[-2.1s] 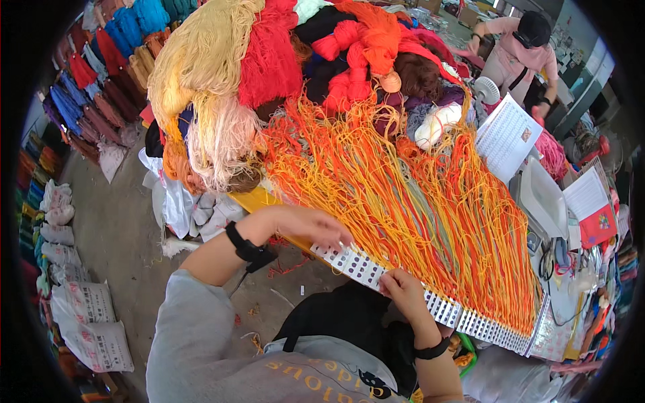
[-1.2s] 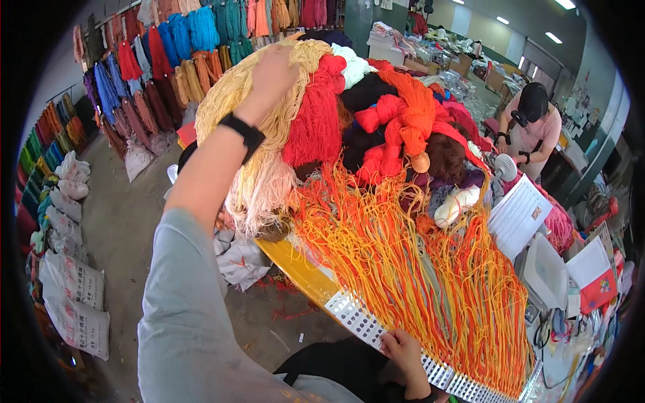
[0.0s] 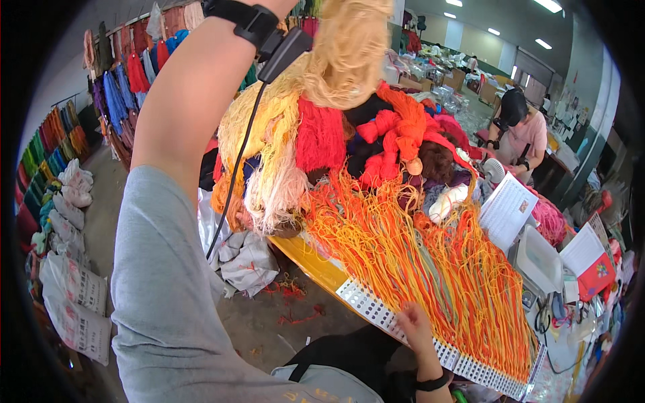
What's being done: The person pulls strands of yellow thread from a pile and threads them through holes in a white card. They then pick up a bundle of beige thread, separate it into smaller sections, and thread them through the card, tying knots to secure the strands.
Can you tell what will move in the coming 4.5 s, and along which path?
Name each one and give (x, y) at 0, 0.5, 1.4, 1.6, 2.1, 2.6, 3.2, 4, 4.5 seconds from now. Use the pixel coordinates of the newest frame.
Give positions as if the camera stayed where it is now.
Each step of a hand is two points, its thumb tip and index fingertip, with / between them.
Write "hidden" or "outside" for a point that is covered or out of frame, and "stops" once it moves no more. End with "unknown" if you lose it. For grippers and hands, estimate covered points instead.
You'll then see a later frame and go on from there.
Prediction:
beige thread skein: (348, 50) (543, 285) (558, 362) (558, 353) (554, 371) stops
beige thread bundle: (257, 106) (257, 106) (257, 106) (257, 106) (257, 106) (262, 88) (263, 66) (400, 193) (419, 365)
right hand: (399, 317)/(406, 308) (549, 326)/(575, 306) (549, 384)/(555, 380) (545, 379)/(553, 372) (558, 327)/(564, 319) (556, 366)/(562, 359) (534, 394)/(537, 391) (405, 379)/(410, 350) (414, 387)/(425, 340)

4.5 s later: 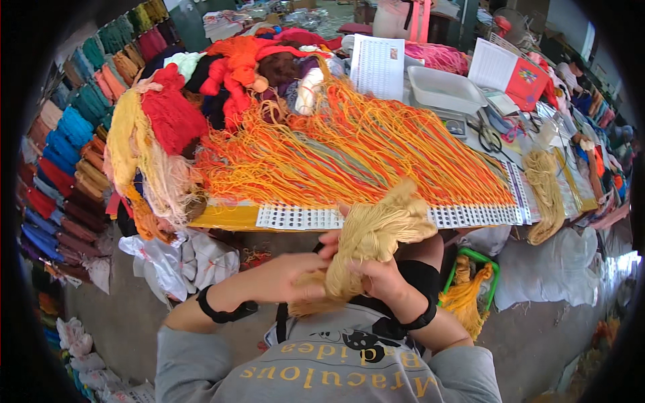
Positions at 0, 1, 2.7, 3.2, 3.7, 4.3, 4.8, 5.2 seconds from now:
beige thread bundle: (363, 242) (328, 246) (336, 253) (337, 250) (335, 253) (336, 241) (337, 247) (335, 232)
beige thread bundle: hidden (374, 250) (359, 172) stops
left hand: (322, 280)/(329, 264) (303, 218)/(323, 207) (329, 239)/(336, 226) (329, 239)/(333, 223) (316, 232)/(331, 224) (261, 237)/(273, 233) (291, 215)/(301, 195) (322, 221)/(324, 190)
right hand: (353, 265)/(341, 213) (383, 286)/(373, 228) (359, 242)/(355, 246) (366, 239)/(358, 243) (362, 246)/(356, 250) (457, 229)/(438, 237) (370, 239)/(364, 218) (333, 227)/(332, 222)

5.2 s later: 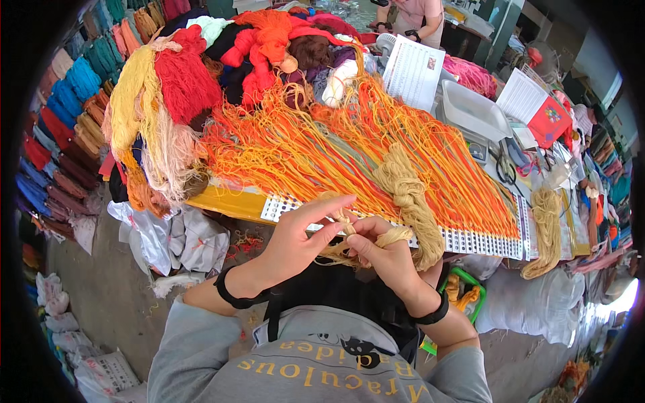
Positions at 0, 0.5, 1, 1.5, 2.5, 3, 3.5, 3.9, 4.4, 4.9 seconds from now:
beige thread bundle: (353, 245) (353, 246) (355, 246) (355, 248) (357, 247) (358, 246) (358, 245) (359, 243) (368, 242) (351, 250)
left hand: (343, 232)/(350, 199) (337, 231)/(348, 195) (344, 233)/(353, 202) (350, 229)/(353, 196) (348, 238)/(357, 205) (348, 238)/(355, 200) (345, 230)/(353, 199) (344, 231)/(355, 202) (352, 238)/(354, 250) (281, 154)/(315, 173)
right hand: (352, 239)/(351, 233) (366, 233)/(364, 232) (364, 238)/(360, 236) (364, 236)/(362, 231) (363, 241)/(363, 233) (374, 235)/(370, 229) (376, 239)/(375, 232) (368, 240)/(366, 233) (384, 228)/(370, 230) (411, 208)/(395, 201)

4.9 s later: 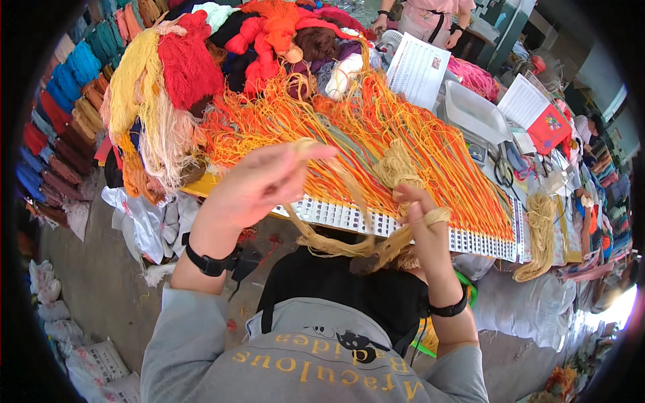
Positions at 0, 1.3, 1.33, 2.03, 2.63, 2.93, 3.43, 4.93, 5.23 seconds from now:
beige thread bundle: (353, 242) (247, 142) (250, 142) (215, 158) (218, 151) (174, 149) (175, 101) (205, 122) (163, 209)
left hand: (289, 140)/(322, 162) outside outside outside outside unknown
right hand: (413, 203)/(397, 196) (288, 203)/(267, 205) (288, 203)/(267, 205) (288, 232)/(268, 257) (302, 248)/(280, 273) (305, 291)/(302, 294) (275, 182)/(270, 163) (275, 208)/(262, 217) (384, 210)/(385, 203)

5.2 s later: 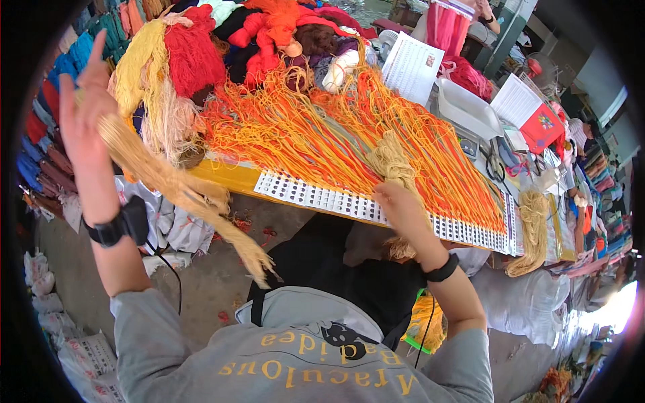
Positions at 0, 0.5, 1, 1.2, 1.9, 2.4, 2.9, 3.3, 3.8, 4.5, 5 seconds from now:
beige thread bundle: (166, 181) (277, 205) (311, 227) (309, 233) (294, 241) (280, 211) (262, 200) (150, 156) (112, 148) (156, 167) (207, 192)
beige thread bundle: hidden (419, 206) (368, 233) (363, 230) (351, 231) (341, 220) (308, 242) hidden hidden hidden hidden
beige thread bundle: hidden hidden hidden hidden hidden hidden hidden (409, 217) (409, 217) (430, 198) (385, 200)
left hand: (71, 75)/(101, 42) (312, 193)/(327, 200) (366, 235)/(369, 212) (359, 241)/(364, 216) (336, 239)/(344, 223) (317, 219)/(324, 213) (278, 214)/(280, 208) (77, 109)/(119, 74) (50, 114)/(63, 86) (104, 94)/(121, 81) (206, 156)/(226, 161)
right hand: (378, 197)/(379, 191) (437, 186)/(441, 181) (377, 234)/(388, 217) (376, 234)/(379, 218) (368, 230)/(366, 223) (375, 214)/(372, 205) (366, 209)/(363, 190) (409, 179)/(410, 173) (411, 178)/(413, 171) (458, 176)/(456, 171) (409, 206)/(407, 195)

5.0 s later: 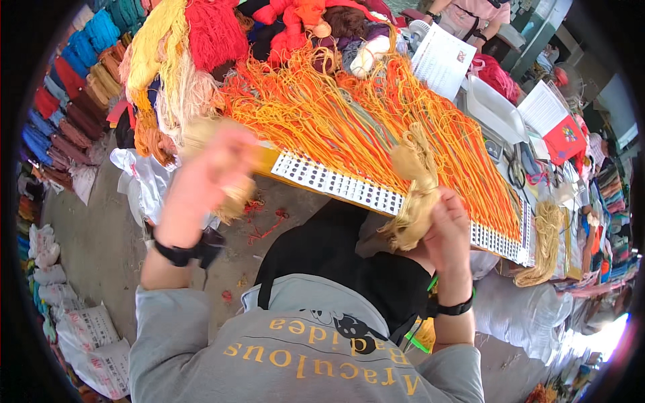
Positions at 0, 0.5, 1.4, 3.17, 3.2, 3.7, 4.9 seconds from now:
beige thread bundle: (222, 171) (310, 188) (299, 185) (224, 153) (213, 153) (167, 142) (312, 184)
beige thread bundle: (415, 196) (353, 193) (366, 206) (305, 107) (293, 101) (270, 100) (394, 189)
left hand: (223, 132)/(244, 138) (358, 209)/(358, 192) (347, 212)/(350, 206) (173, 62)/(181, 73) (158, 48)/(166, 51) (95, 44)/(108, 24) (352, 192)/(361, 197)
right hand: (435, 204)/(434, 192) (378, 216)/(375, 207) (384, 215)/(375, 213) (422, 192)/(411, 194) (423, 192)/(413, 193) (414, 200)/(405, 206) (407, 191)/(394, 190)

